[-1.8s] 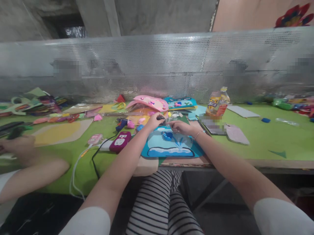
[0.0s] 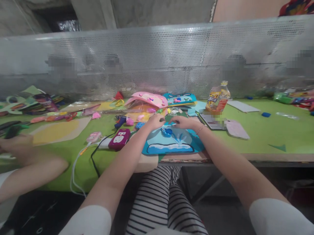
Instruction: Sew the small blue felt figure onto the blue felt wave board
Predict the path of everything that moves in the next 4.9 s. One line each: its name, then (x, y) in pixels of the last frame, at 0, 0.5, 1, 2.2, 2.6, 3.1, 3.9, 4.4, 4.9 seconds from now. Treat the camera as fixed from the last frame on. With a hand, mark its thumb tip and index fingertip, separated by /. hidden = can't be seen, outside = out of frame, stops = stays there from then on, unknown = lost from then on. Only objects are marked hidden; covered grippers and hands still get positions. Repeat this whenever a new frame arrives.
thin black clay strand: (169, 123) (168, 123) (167, 124) (168, 127) (168, 127) (168, 127) (165, 118) (167, 116) (167, 114)
left hand: (164, 122)/(165, 122) (164, 122)/(164, 123) (164, 127)/(167, 125) (165, 128)/(167, 128) (165, 127)/(167, 127) (164, 127)/(165, 128) (165, 124)/(165, 126) (166, 121)/(167, 122) (167, 111)/(171, 115)
right hand: (176, 126)/(169, 125) (171, 126)/(167, 125) (170, 124)/(168, 125) (171, 131)/(168, 128) (171, 132)/(168, 128) (171, 132)/(168, 130) (175, 117)/(169, 117) (172, 116)/(171, 118) (170, 115)/(166, 115)

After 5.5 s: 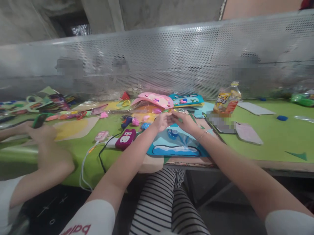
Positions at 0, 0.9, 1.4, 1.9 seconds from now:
left hand: (171, 113)/(175, 115) (156, 104)/(173, 106) (150, 105)/(168, 104) (151, 106)/(169, 105)
right hand: (174, 119)/(169, 113) (170, 126)/(164, 114) (167, 129)/(160, 118) (167, 127)/(161, 115)

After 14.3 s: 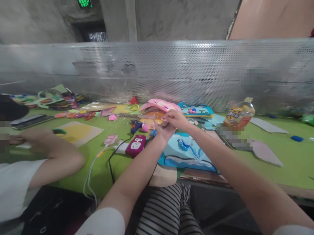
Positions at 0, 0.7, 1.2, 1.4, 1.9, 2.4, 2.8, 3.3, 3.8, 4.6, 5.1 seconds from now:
thin black clay strand: (165, 125) (171, 125) (175, 126) (180, 126) (190, 128) (187, 131) (186, 130) (187, 131) (188, 130) stops
right hand: (165, 117)/(163, 121) (168, 128)/(164, 127) (175, 126)/(172, 126) (183, 123)/(180, 123) (193, 128)/(189, 128) (193, 128)/(189, 128) (192, 128)/(189, 125) (190, 128)/(189, 127) (192, 126)/(191, 126) (195, 124)/(193, 125) (192, 126)/(191, 126)

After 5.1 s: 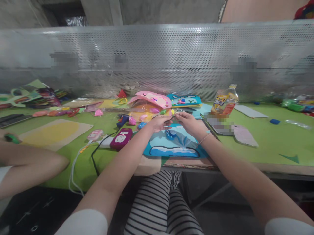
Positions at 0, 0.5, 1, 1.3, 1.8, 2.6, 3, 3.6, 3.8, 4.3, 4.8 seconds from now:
thin black clay strand: (172, 119) (174, 118) (173, 118) (174, 118) (175, 118) (175, 119) (176, 118) (176, 117) (176, 117) (179, 121) (179, 123)
left hand: (173, 117)/(173, 118) (175, 120)/(173, 120) (174, 119)/(173, 119) (175, 120)/(174, 120) (177, 123)/(176, 123) (177, 122)/(177, 122) (178, 123)/(178, 123) (175, 115)/(175, 121) (175, 115)/(175, 118) (178, 119)/(176, 120) (175, 115)/(173, 118)
right hand: (175, 116)/(175, 116) (178, 114)/(181, 119) (176, 118)/(177, 118) (176, 117)/(176, 114) (177, 116)/(176, 113) (176, 117)/(175, 111) (176, 118)/(176, 111) (178, 116)/(177, 110) (178, 116)/(177, 110) (179, 115)/(177, 110) (177, 117)/(175, 114)

